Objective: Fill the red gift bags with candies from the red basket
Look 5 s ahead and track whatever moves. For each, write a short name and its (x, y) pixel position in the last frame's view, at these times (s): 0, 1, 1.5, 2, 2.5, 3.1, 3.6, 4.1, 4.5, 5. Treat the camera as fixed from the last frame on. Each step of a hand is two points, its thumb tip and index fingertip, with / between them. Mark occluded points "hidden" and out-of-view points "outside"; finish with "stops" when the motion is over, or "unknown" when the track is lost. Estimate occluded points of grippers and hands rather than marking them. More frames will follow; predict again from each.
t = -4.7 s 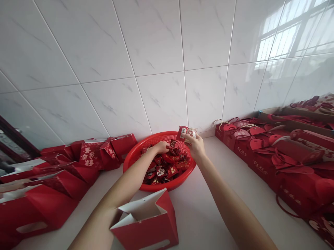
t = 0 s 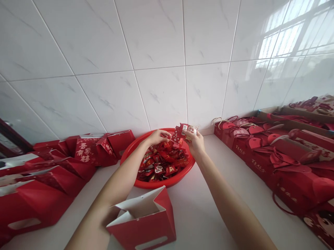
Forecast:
red gift bag with window: (144, 222) (144, 222) (144, 222) (144, 222) (144, 222) (144, 222) (144, 222) (144, 222) (148, 230) (151, 224)
bunch of red and gold candy packets: (186, 131) (186, 131) (186, 132) (186, 132) (186, 132) (186, 131) (186, 132) (186, 133) (187, 138) (185, 139)
right hand: (183, 130)/(186, 129) (183, 130)/(187, 129) (183, 130)/(187, 129) (183, 130)/(187, 129) (183, 131)/(187, 129) (183, 130)/(187, 129) (183, 130)/(187, 129) (182, 133)/(187, 130) (185, 136)/(192, 132) (180, 141)/(184, 133)

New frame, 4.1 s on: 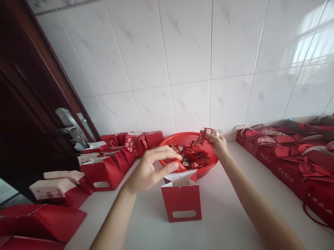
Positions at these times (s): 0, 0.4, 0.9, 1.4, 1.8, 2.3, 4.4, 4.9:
red gift bag with window: (182, 199) (182, 200) (183, 198) (183, 196) (183, 195) (184, 195) (188, 196) (189, 197)
bunch of red and gold candy packets: (210, 135) (212, 138) (214, 136) (202, 148) (183, 168) (182, 169) hidden hidden
left hand: (179, 163)/(182, 163) (178, 176)/(183, 178) (171, 178)/(179, 183) (176, 184)/(182, 168) (175, 187)/(179, 172) (174, 186)/(182, 166) (176, 190)/(185, 164) (176, 191)/(185, 164)
right hand: (206, 134)/(211, 133) (211, 136)/(216, 134) (210, 136)/(212, 132) (195, 155)/(196, 144) (180, 173)/(179, 166) (183, 173)/(178, 168) unknown

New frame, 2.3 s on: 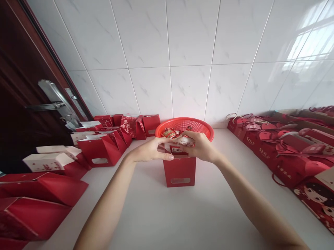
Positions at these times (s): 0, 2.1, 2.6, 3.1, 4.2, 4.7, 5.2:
red gift bag with window: (180, 168) (184, 169) (184, 169) (184, 168) (195, 166) (195, 166) (191, 165)
left hand: (174, 158)/(180, 142) (175, 161)/(182, 142) (175, 162)/(183, 142) (174, 161)/(182, 143) (188, 152)/(192, 143) (190, 152)/(190, 150) (184, 156)/(180, 145)

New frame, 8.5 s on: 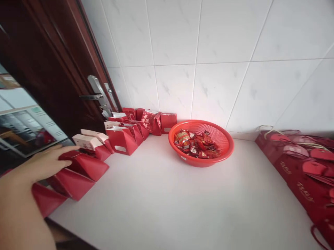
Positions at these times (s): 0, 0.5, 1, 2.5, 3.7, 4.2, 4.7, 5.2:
red gift bag with window: hidden hidden (165, 169) (192, 183) stops
red candy packet with yellow print: hidden hidden hidden hidden (195, 135) (199, 136) (200, 140) (201, 140)

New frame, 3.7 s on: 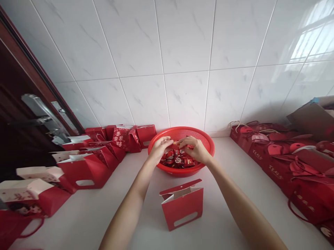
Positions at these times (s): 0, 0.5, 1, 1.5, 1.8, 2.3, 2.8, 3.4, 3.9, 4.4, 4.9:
red candy packet with yellow print: (176, 144) (180, 145) (182, 149) (183, 148) (191, 141) (194, 140) (194, 142) (192, 141) (193, 141) (192, 146) (193, 144)
small dark red candy with white emblem: hidden hidden hidden hidden hidden hidden hidden hidden (183, 150) (182, 143) (186, 141)
left hand: (175, 139)/(171, 139) (175, 143)/(172, 136) (178, 144)/(176, 146) (180, 146)/(179, 144) (178, 154)/(181, 153) (174, 150)/(176, 146) (171, 148)/(177, 146) (170, 152)/(178, 148) (180, 151)/(185, 147) (183, 141)/(184, 137) (187, 146)/(183, 148)
right hand: (184, 149)/(180, 150) (179, 148)/(181, 142) (179, 144)/(180, 145) (182, 141)/(179, 142) (190, 132)/(190, 135) (192, 131)/(193, 135) (192, 131)/(194, 136) (191, 134)/(194, 136) (192, 134)/(196, 136) (188, 139)/(190, 140) (189, 137)/(191, 136)

